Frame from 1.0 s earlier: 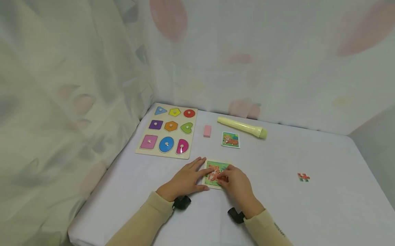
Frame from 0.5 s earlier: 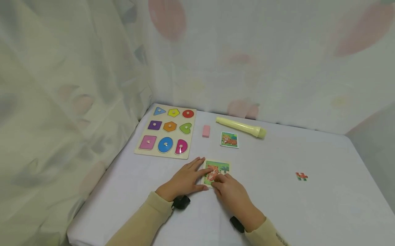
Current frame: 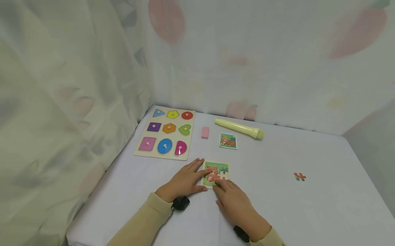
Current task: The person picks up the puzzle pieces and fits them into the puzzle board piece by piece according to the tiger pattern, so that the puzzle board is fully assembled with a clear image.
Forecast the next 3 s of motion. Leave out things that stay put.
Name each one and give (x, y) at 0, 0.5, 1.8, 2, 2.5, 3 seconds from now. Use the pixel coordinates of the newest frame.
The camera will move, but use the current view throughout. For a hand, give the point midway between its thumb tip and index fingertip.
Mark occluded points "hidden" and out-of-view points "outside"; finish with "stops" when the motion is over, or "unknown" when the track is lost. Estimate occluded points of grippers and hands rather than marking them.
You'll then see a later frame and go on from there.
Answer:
orange and green jigsaw piece: (300, 176) (300, 176) hidden hidden (283, 178) (250, 177)
right hand: (210, 195) (216, 191) (289, 166) (290, 172) (275, 179) (245, 177)

